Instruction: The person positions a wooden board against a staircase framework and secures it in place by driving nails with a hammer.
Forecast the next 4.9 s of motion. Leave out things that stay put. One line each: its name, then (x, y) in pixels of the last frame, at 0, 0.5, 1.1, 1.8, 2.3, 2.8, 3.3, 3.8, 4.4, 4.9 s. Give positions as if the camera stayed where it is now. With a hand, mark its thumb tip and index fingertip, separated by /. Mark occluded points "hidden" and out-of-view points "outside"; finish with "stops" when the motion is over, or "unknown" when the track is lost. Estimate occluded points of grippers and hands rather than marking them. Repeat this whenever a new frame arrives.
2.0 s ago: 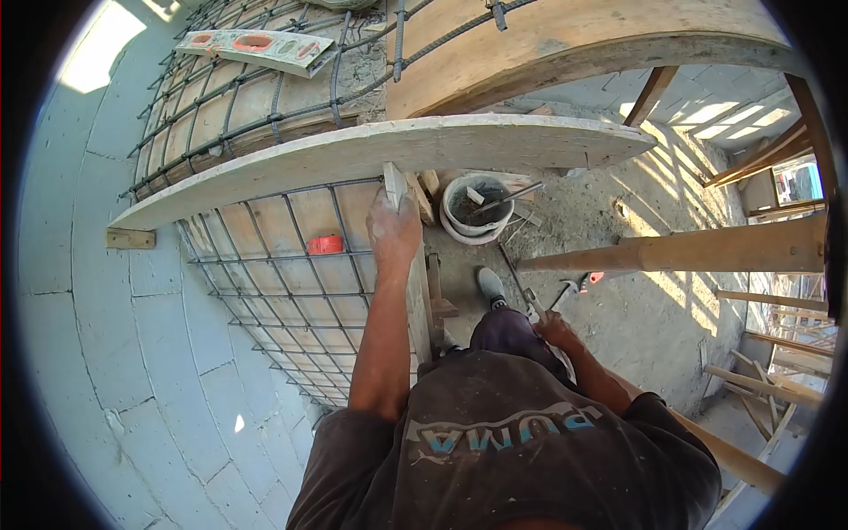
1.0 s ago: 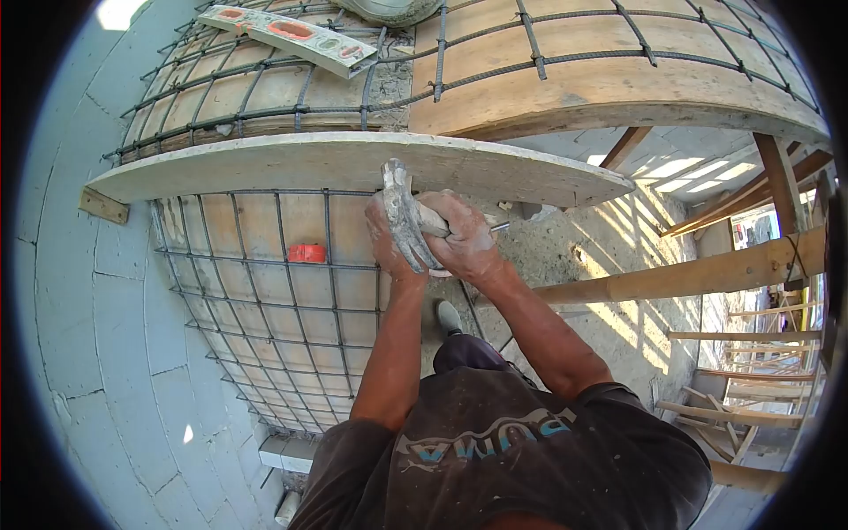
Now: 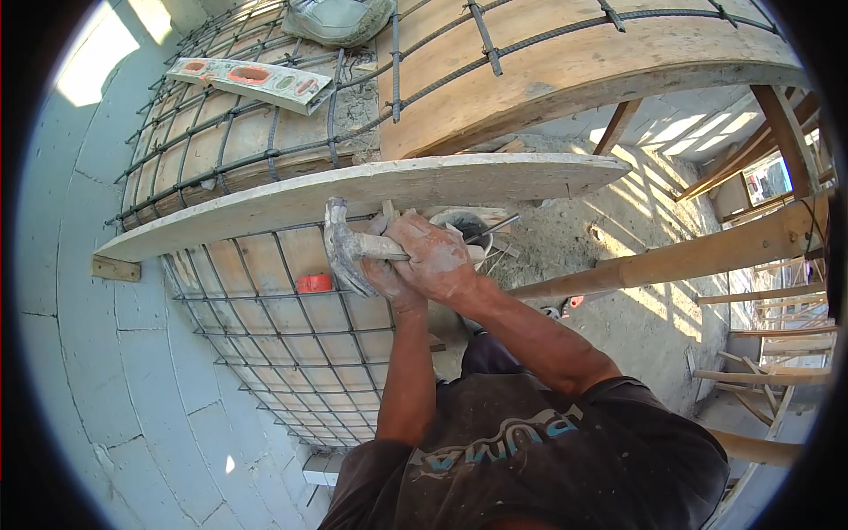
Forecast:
claw hammer with pale wooden handle: (371, 246) (506, 318) (442, 291) (433, 277) (440, 280) (441, 283) (430, 284) (439, 304) (436, 322) (441, 309)
long grey plywood board: (390, 209) (390, 233) (390, 233) (388, 219) (388, 220) (388, 219) (387, 221) (386, 221) (390, 223) (389, 228)
right hand: (394, 255)/(393, 239) (487, 338)/(492, 335) (471, 311)/(477, 292) (475, 298)/(481, 278) (475, 302)/(481, 284) (474, 306)/(480, 286) (479, 291)/(484, 272) (480, 295)/(482, 278) (480, 311)/(478, 294) (476, 296)/(476, 283)

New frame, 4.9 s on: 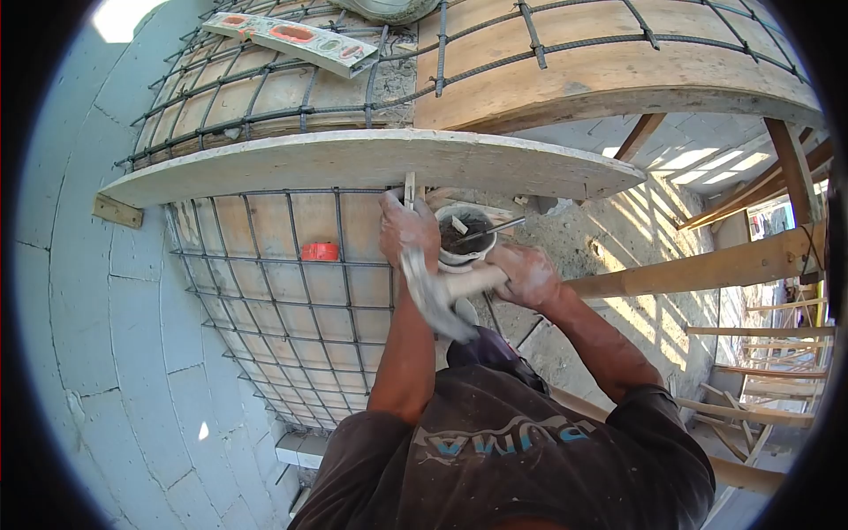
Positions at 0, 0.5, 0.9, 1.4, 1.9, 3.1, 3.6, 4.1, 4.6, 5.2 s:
claw hammer with pale wooden handle: (452, 286) (443, 246) (453, 293) (444, 226) (453, 260) (448, 251) (449, 268) (439, 228) (434, 264) (480, 300)
long grey plywood board: (409, 201) (409, 193) (411, 199) (410, 184) (409, 197) (411, 305) (413, 313) (415, 314) (416, 317) (413, 325)
left hand: (416, 201)/(398, 201) (417, 195)/(397, 196) (415, 200)/(399, 201) (424, 199)/(404, 194) (413, 199)/(394, 200) (420, 216)/(402, 195) (416, 238)/(405, 222) (414, 235)/(406, 229) (417, 236)/(404, 225) (425, 236)/(406, 217)
right hand: (488, 277)/(490, 265) (485, 266)/(485, 251) (490, 268)/(485, 250) (490, 248)/(494, 238) (491, 258)/(488, 245) (488, 279)/(495, 262) (482, 259)/(485, 244) (491, 255)/(494, 238) (499, 258)/(495, 244) (494, 323)/(498, 313)

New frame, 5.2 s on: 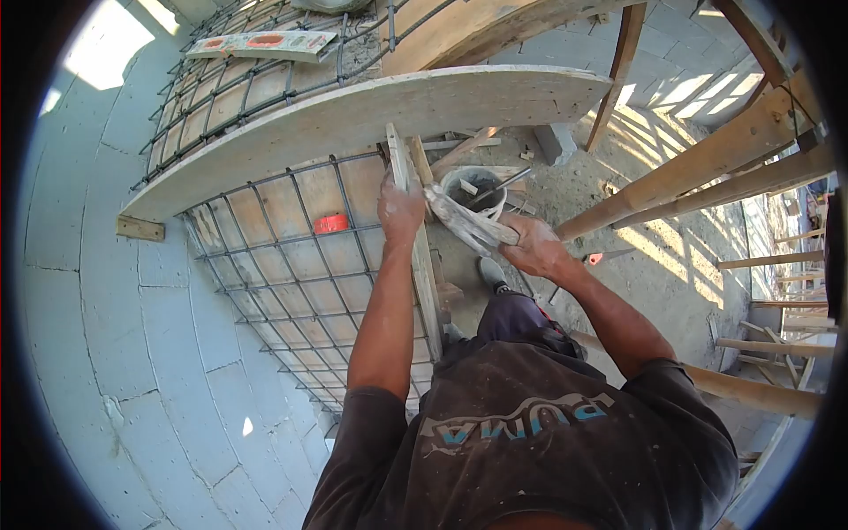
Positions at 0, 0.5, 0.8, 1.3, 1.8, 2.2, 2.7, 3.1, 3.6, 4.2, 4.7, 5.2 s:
claw hammer with pale wooden handle: (474, 224) (546, 303) (553, 294) (572, 287) (562, 281) (407, 226) (364, 205) (366, 210) (382, 194) (377, 219) (387, 213) (422, 295)
long grey plywood board: (423, 269) (417, 273) (407, 261) (424, 249) (419, 237) (415, 245) (400, 198) (409, 208) (409, 193) (413, 215) (410, 209) (428, 270)
left hand: (417, 181)/(399, 170) (444, 368)/(420, 369) (470, 369)/(436, 377) (430, 269)/(411, 265) (436, 277)/(417, 265) (440, 261)/(420, 237) (436, 261)/(424, 239) (435, 252)/(423, 235) (439, 254)/(423, 237) (434, 260)/(417, 244) (439, 264)/(423, 249) (445, 327)/(433, 315)
right hand: (492, 243)/(497, 235) (553, 314)/(562, 306) (565, 305)/(569, 295) (575, 298)/(581, 287) (560, 296)/(572, 299) (421, 279)/(429, 262) (364, 238)/(380, 234) (372, 247)/(389, 239) (381, 227)/(400, 214) (390, 262)/(400, 237) (387, 249)/(401, 236) (445, 333)/(443, 300)

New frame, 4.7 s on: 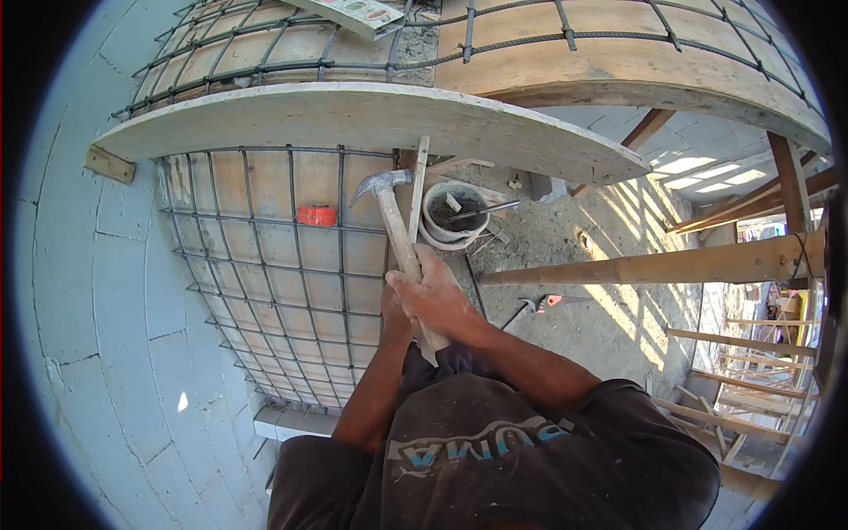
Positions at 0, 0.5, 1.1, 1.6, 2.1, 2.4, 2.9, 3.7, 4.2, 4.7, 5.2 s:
claw hammer with pale wooden handle: (398, 233) (408, 323) (493, 372) (411, 431) (390, 418) (389, 418) (385, 415) (385, 416) (386, 419) (385, 417) (380, 425)
long grey plywood board: (413, 228) (406, 287) (403, 324) (400, 403) (396, 403) (395, 404) (393, 405) (391, 400) (394, 402) (400, 400) (396, 369)
left hand: (423, 288)/(409, 267) (408, 345)/(397, 331) (414, 371)/(380, 373) (468, 455)/(479, 452) (406, 445)/(415, 425) (397, 429)/(391, 409) (394, 432)/(385, 414) (387, 427)/(394, 413) (388, 423)/(397, 428) (403, 418)/(387, 413) (398, 410)/(388, 406)
right hand: (391, 275)/(403, 261) (425, 367)/(427, 332) (505, 389)/(505, 373) (430, 423)/(417, 413) (405, 408)/(385, 400) (402, 406)/(393, 402) (397, 404)/(390, 399) (398, 410)/(380, 405) (397, 411)/(383, 408) (396, 407)/(383, 404) (389, 412)/(385, 406)

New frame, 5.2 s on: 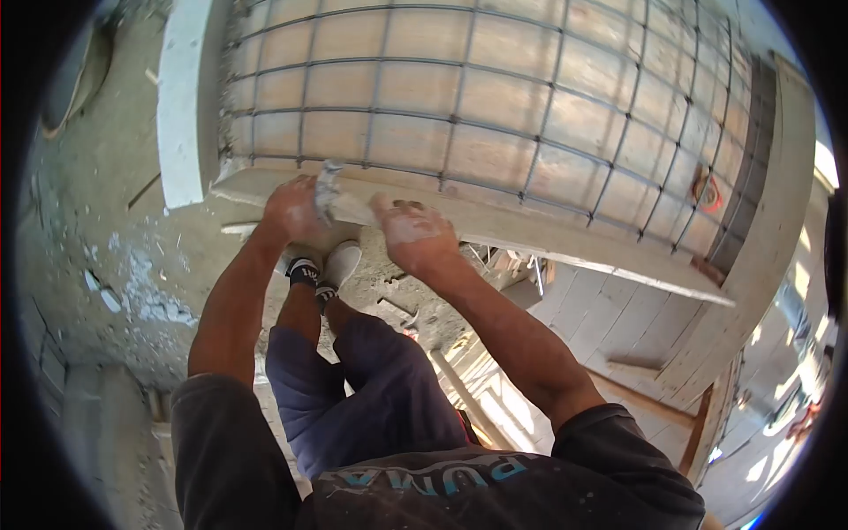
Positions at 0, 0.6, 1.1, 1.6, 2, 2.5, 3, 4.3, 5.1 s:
claw hammer with pale wooden handle: (352, 208) (363, 225) (371, 316) (397, 284) (380, 267) (389, 282) stops
long grey plywood board: (470, 221) (500, 215) (442, 187) (486, 125) (550, 86) (582, 118) (592, 101) (491, 101) (538, 113)
stacked grey and pink buckets: (520, 232) (520, 232) (520, 232) (520, 232) (520, 232) (520, 232) (527, 232) (456, 246) (456, 244)
left hand: (321, 216)/(319, 188) (307, 207)/(310, 191) (336, 207)/(336, 192) (343, 210)/(338, 192) (314, 182)/(303, 164) (330, 198)/(319, 172) (328, 198)/(321, 170) (326, 197)/(319, 172) (333, 200)/(326, 179)
right hand: (394, 224)/(387, 207) (375, 233)/(366, 215) (358, 339)/(367, 336) (381, 297)/(389, 293) (364, 293)/(369, 288) (477, 265)/(484, 263) (499, 237)/(498, 233) (461, 270)/(489, 248) (464, 295)/(458, 289)

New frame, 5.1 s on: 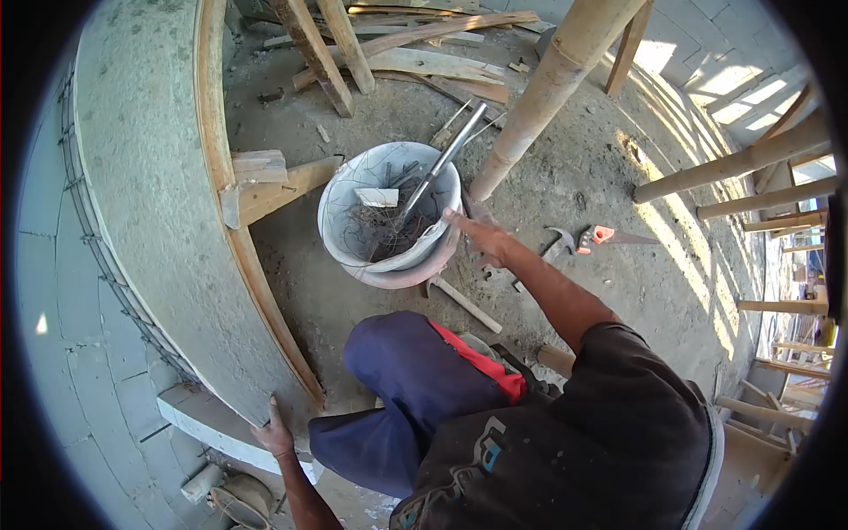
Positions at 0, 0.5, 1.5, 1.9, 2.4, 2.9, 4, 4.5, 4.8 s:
long grey plywood board: (162, 225) (160, 196) (147, 180) (144, 176) (141, 203) (157, 215) stops
stacked grey and pink buckets: (390, 215) (389, 210) (408, 76) (450, 110) stops
left hand: (272, 401)/(262, 398) (273, 401)/(263, 400) (272, 400)/(260, 400) (273, 401)/(259, 398) (273, 400)/(259, 398) (232, 404)/(185, 396) (300, 164)/(298, 144) (298, 165)/(291, 145) unknown
right hand: (446, 216)/(471, 202) (428, 212)/(432, 211) (379, 100)/(387, 107) (463, 215)/(460, 215) (516, 246)/(513, 247) (537, 269)/(536, 271) (480, 319)/(486, 314) (477, 347)/(482, 343) unknown

